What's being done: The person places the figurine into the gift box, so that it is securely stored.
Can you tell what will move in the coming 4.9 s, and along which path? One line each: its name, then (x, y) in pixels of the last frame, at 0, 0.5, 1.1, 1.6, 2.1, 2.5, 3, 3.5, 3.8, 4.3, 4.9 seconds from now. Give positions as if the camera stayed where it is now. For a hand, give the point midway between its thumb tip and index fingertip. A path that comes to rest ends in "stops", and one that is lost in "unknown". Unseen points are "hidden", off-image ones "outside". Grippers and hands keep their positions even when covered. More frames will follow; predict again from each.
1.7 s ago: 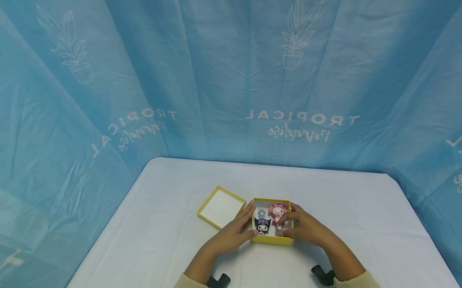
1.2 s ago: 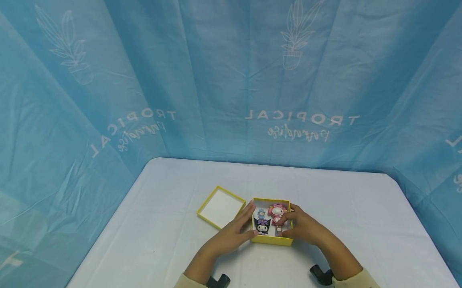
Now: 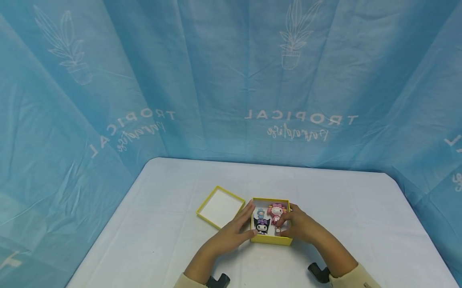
right hand: (269, 231) (269, 231) (269, 231) (269, 230) (268, 224) (269, 211) (275, 211) stops

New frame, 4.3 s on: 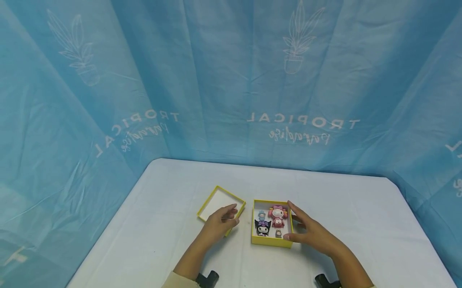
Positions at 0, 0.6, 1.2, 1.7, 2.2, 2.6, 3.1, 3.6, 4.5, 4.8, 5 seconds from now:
yellow box lid: (221, 206) (219, 206) (215, 202) (214, 195) (215, 195) (220, 197) (225, 198) (233, 202) (240, 207) stops
left hand: (231, 212) (230, 214) (222, 205) (209, 194) (203, 188) (206, 188) (205, 186) (207, 188) (213, 195) (214, 197) (217, 198)

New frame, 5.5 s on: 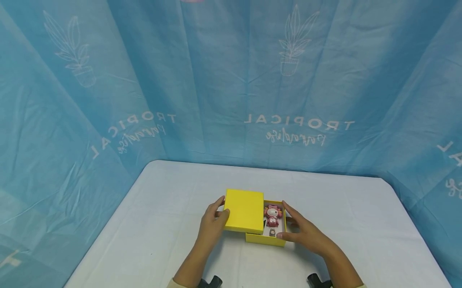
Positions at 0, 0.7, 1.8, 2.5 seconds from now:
yellow box lid: (244, 211) (251, 213) (264, 215) (267, 215)
left hand: (219, 202) (226, 205) (238, 209) (242, 210)

